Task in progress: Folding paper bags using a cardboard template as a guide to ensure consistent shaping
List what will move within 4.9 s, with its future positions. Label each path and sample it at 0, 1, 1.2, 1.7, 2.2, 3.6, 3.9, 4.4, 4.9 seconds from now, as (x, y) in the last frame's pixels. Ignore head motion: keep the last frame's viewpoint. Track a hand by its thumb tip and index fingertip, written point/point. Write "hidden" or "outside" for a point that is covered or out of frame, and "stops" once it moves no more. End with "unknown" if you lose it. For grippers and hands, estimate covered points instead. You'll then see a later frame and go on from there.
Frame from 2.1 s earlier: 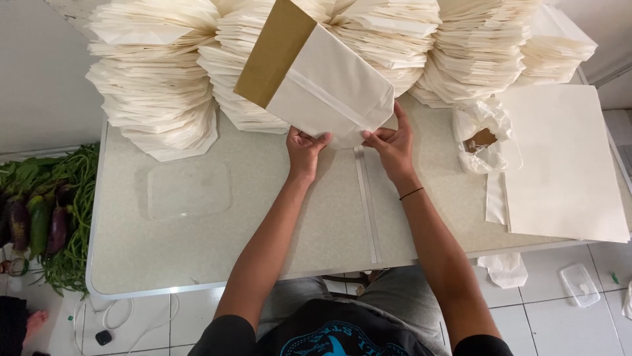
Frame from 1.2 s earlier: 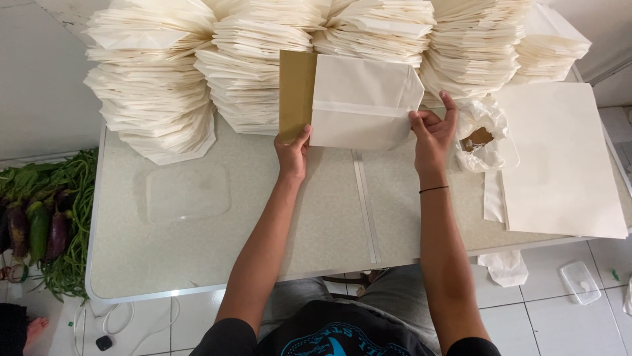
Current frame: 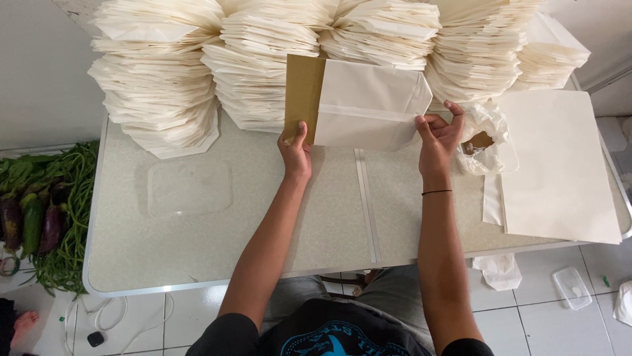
white paper bag: (371, 105) (518, 66) (403, 76) (372, 84) (367, 91) (354, 85) (352, 90) (341, 88) (352, 91)
brown cardboard template: (306, 99) (327, 140) (342, 184) (350, 192) stops
left hand: (305, 116)/(293, 115) (286, 121)/(282, 115) (323, 144)/(313, 125) (346, 150)/(339, 145) (353, 154)/(343, 141) (356, 152)/(332, 125) (349, 151)/(329, 128) (353, 151)/(336, 129) (359, 153)/(341, 129)
right hand: (420, 117)/(449, 103) (513, 125)/(532, 124) (423, 127)/(460, 104) (360, 144)/(387, 113) (355, 146)/(378, 119) (367, 137)/(385, 115) (369, 137)/(388, 115) (366, 139)/(382, 117) (379, 133)/(394, 113)

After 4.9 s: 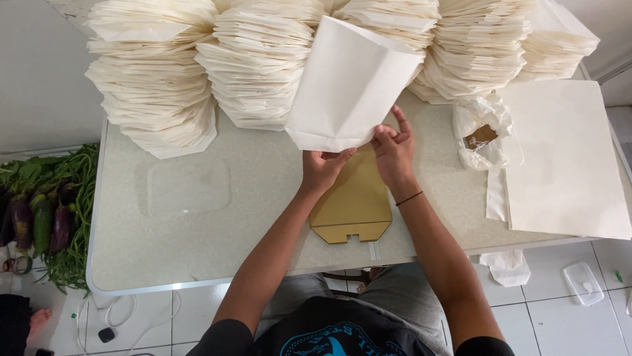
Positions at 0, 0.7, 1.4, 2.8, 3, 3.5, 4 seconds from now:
white paper bag: (351, 86) (359, 88) (387, 108) (349, 209) (350, 212) (345, 219) (345, 219)
left hand: (358, 149)/(340, 125) (363, 152)/(346, 126) (369, 168)/(358, 146) (329, 166)/(330, 170) (332, 170)/(329, 175) (343, 167)/(342, 174) (342, 167)/(341, 172)
right hand: (380, 128)/(395, 108) (382, 128)/(396, 108) (447, 113)/(459, 104) (376, 153)/(370, 125) (359, 159)/(360, 131) (349, 167)/(350, 136) (349, 167)/(351, 137)

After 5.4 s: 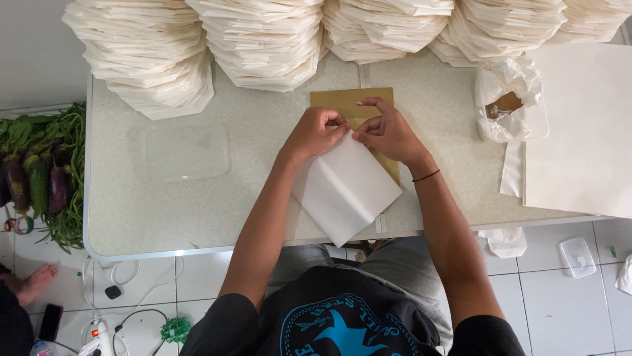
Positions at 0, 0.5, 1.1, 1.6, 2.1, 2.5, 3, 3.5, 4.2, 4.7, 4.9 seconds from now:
white paper bag: (347, 187) (335, 169) (328, 154) (356, 183) (351, 195) (357, 182) (354, 187) (353, 182) (356, 189) (355, 188) (356, 181)
left hand: (350, 127)/(349, 133) (321, 112)/(324, 118) (302, 100)/(307, 103) (345, 125)/(346, 129) (352, 136)/(353, 139) (341, 129)/(345, 131) (351, 137)/(353, 138) (346, 130)/(347, 131) (355, 133)/(358, 138) (353, 132)/(356, 137) (348, 127)/(351, 133)
right hand: (359, 141)/(357, 106) (370, 140)/(367, 105) (396, 123)/(400, 96) (365, 141)/(362, 110) (364, 139)/(360, 109) (376, 128)/(376, 100) (365, 137)/(363, 106) (368, 135)/(365, 105) (367, 135)/(365, 103) (371, 133)/(370, 100) (377, 125)/(380, 96)

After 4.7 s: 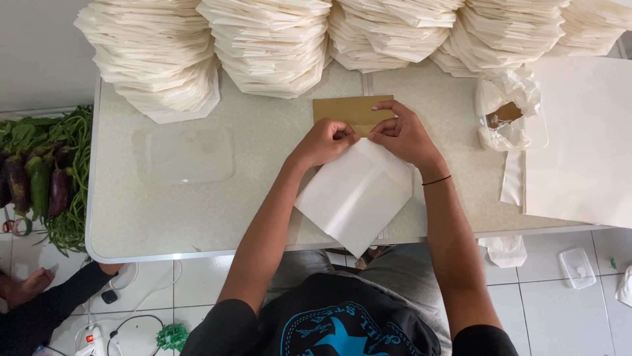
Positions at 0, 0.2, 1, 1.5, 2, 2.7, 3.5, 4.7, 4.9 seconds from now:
white paper bag: (357, 195) (358, 188) (358, 185) (363, 175) (374, 153) (396, 63) (365, 55) (379, 61) (374, 55)
left hand: (356, 139)/(358, 145) (351, 135)/(354, 141) (350, 137)/(350, 145) (342, 133)/(342, 139) (313, 114)/(317, 123) (377, 149)/(369, 117) (363, 124)/(347, 99) (360, 121)/(346, 104) (357, 118)/(344, 99)
right hand: (373, 141)/(372, 109) (379, 133)/(382, 105) (377, 138)/(377, 106) (389, 126)/(395, 97) (413, 107)/(425, 86) (453, 92)/(463, 88) (368, 120)/(399, 84) (378, 118)/(417, 74) (375, 119)/(415, 76)

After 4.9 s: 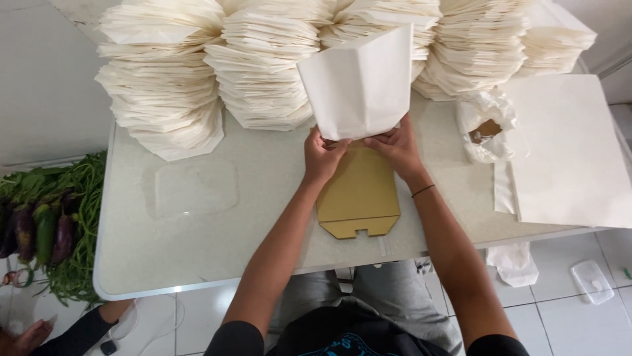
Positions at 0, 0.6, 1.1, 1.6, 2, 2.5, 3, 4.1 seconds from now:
left hand: (349, 141)/(336, 126) (351, 143)/(333, 121) (349, 141)/(330, 119) (353, 140)/(323, 111) stops
right hand: (366, 140)/(397, 100) (358, 143)/(383, 103) (364, 143)/(374, 108) (361, 142)/(374, 117) (364, 139)/(376, 112) (370, 137)/(381, 107) (362, 143)/(378, 109) (376, 129)/(391, 103)

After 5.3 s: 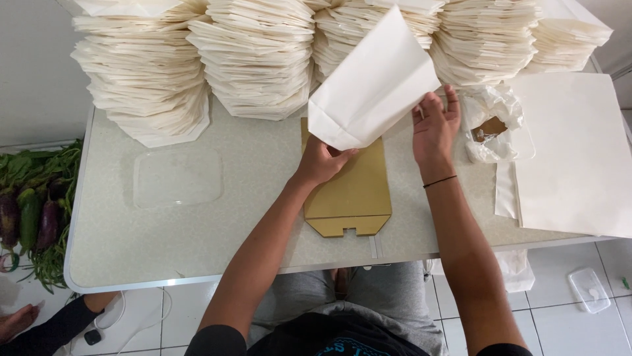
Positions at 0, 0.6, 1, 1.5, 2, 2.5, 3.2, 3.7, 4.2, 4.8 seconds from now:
white paper bag: (373, 82) (375, 74) (359, 117) (358, 197) (353, 198) (349, 205) (345, 204) (344, 197) (353, 191) (351, 201)
left hand: (354, 152)/(347, 132) (350, 137)/(345, 125) (303, 111)/(306, 111) (342, 148)/(341, 147) (346, 151)/(345, 139) (349, 150)/(351, 141) (344, 148)/(348, 135) (335, 139)/(335, 125) (330, 136)/(331, 127) (337, 148)/(340, 131)
right hand: (431, 95)/(447, 86) (440, 96)/(456, 92) (438, 95)/(446, 88) (379, 137)/(375, 112) (362, 147)/(364, 118) (353, 151)/(355, 124) (355, 149)/(355, 123) (361, 145)/(361, 118) (367, 144)/(368, 118) (359, 156)/(356, 130)

